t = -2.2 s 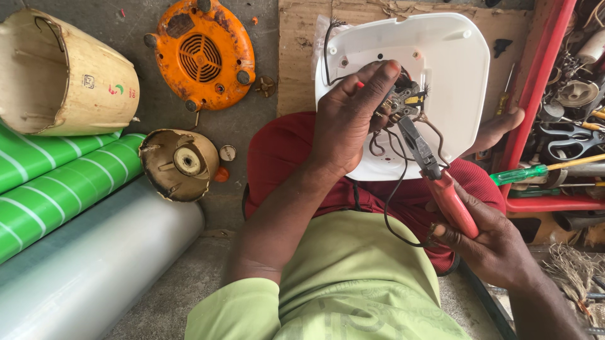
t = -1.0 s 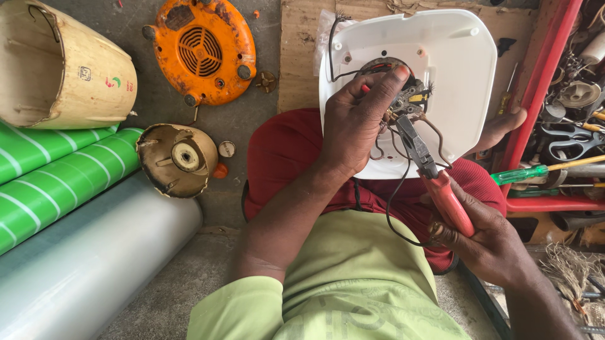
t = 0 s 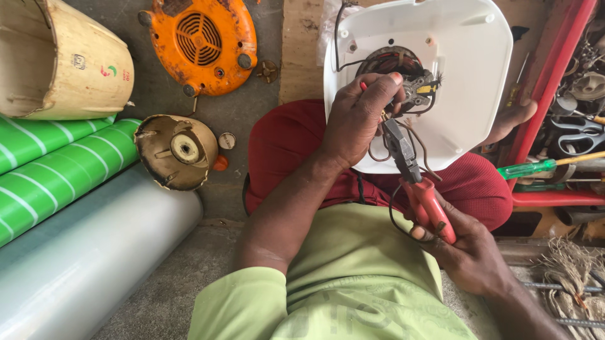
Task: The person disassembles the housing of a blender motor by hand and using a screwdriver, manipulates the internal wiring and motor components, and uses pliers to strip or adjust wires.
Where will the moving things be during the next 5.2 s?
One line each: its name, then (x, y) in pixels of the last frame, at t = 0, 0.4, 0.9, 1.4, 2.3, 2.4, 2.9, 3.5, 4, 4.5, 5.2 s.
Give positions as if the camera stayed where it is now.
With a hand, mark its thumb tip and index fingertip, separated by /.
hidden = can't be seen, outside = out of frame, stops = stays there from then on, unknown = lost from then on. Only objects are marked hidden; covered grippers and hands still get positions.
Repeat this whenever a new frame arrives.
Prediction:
red-handled pliers: (416, 181) (407, 187) (406, 189) (406, 187) (405, 189) (406, 186) (415, 201) (449, 248) stops
black rotary switch with red shaft: (378, 96) (377, 100) (382, 102) (381, 101) (380, 104) (382, 102) (379, 98) (369, 91) (355, 77) (349, 80) (377, 120)
left hand: (392, 78)/(395, 101) (392, 82)/(390, 110) (397, 85)/(397, 108) (397, 85)/(397, 107) (397, 89)/(392, 114) (397, 87)/(392, 113) (391, 77)/(393, 101) (372, 67)/(387, 65) (354, 53)/(365, 46) (357, 86)/(353, 53) (374, 117)/(381, 100)
right hand: (415, 234)/(421, 185) (405, 235)/(412, 193) (403, 238)/(403, 210) (400, 240)/(397, 224) (399, 241)/(399, 220) (400, 243)/(398, 216) (416, 254)/(420, 200) (468, 285)/(459, 263) (517, 230)/(510, 211) (451, 217)/(434, 202) (417, 147)/(408, 144)

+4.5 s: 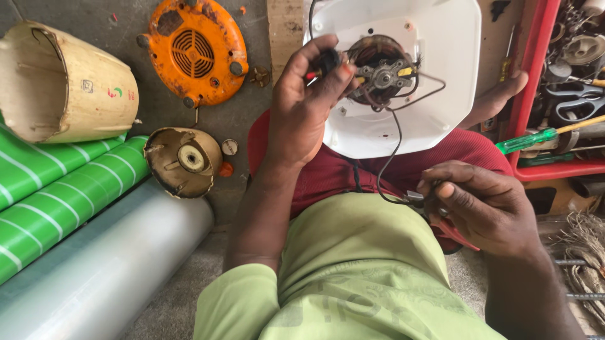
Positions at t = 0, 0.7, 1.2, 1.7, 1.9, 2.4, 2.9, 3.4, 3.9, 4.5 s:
red-handled pliers: (442, 217) (442, 217) (442, 217) (442, 217) (442, 217) (442, 217) (442, 217) (447, 222) (496, 224) (438, 185)
black rotary switch with red shaft: (333, 68) (364, 103) (376, 110) (379, 110) (380, 113) (388, 125) (384, 124) (365, 119) (359, 116) (367, 122)
left hand: (340, 72)/(334, 43) (360, 99)/(367, 84) (381, 124)/(383, 91) (382, 125)/(382, 89) (381, 126)/(384, 92) (388, 152)/(397, 107) (389, 142)/(393, 104) (358, 120)/(368, 104) (361, 129)/(356, 97) (374, 141)/(356, 108)
right hand: (448, 190)/(430, 178) (406, 125)/(399, 123) (400, 130)/(400, 125) (404, 123)/(434, 88) (401, 127)/(428, 90) (419, 139)/(449, 111) (409, 132)/(422, 107) (463, 232)/(477, 249) (515, 282)/(488, 241) (431, 240)/(430, 196)

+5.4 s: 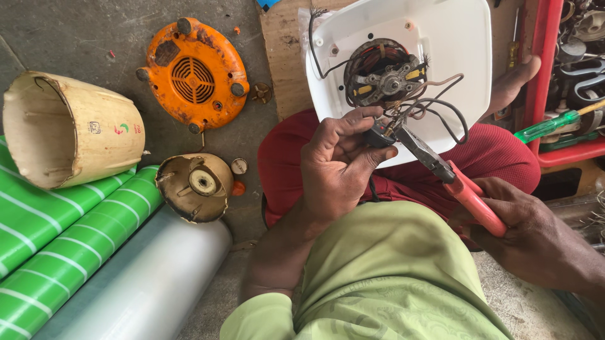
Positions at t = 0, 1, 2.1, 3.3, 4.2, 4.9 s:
red-handled pliers: (452, 179) (445, 179) (450, 190) (445, 193) stops
right hand: (466, 241)/(458, 226) (454, 236)/(454, 225) (454, 248)/(445, 224) (461, 249)/(457, 240) (457, 247)/(440, 201) (468, 253)/(448, 232)

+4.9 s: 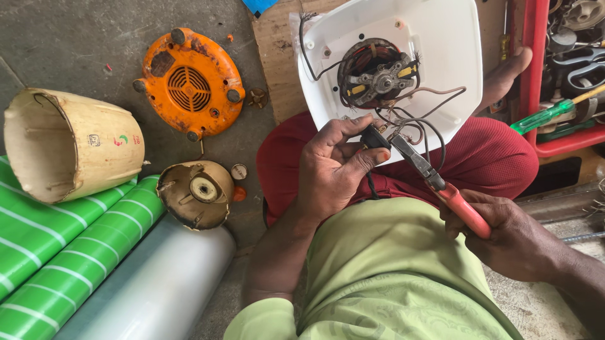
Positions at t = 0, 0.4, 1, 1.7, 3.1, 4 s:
red-handled pliers: (441, 187) (436, 187) (476, 205) stops
black rotary switch with red shaft: (375, 138) (372, 136) (373, 144) (386, 156) (413, 128) (349, 124)
left hand: (380, 154)/(373, 123) (378, 152)/(368, 122) (375, 161)/(371, 124) (389, 172)/(387, 137) (415, 152)/(410, 112) (351, 144)/(345, 107)
right hand: (471, 243)/(450, 224) (454, 241)/(440, 229) (491, 200)/(486, 188) (417, 165)/(411, 154) (429, 139)/(417, 123) (426, 153)/(424, 136)

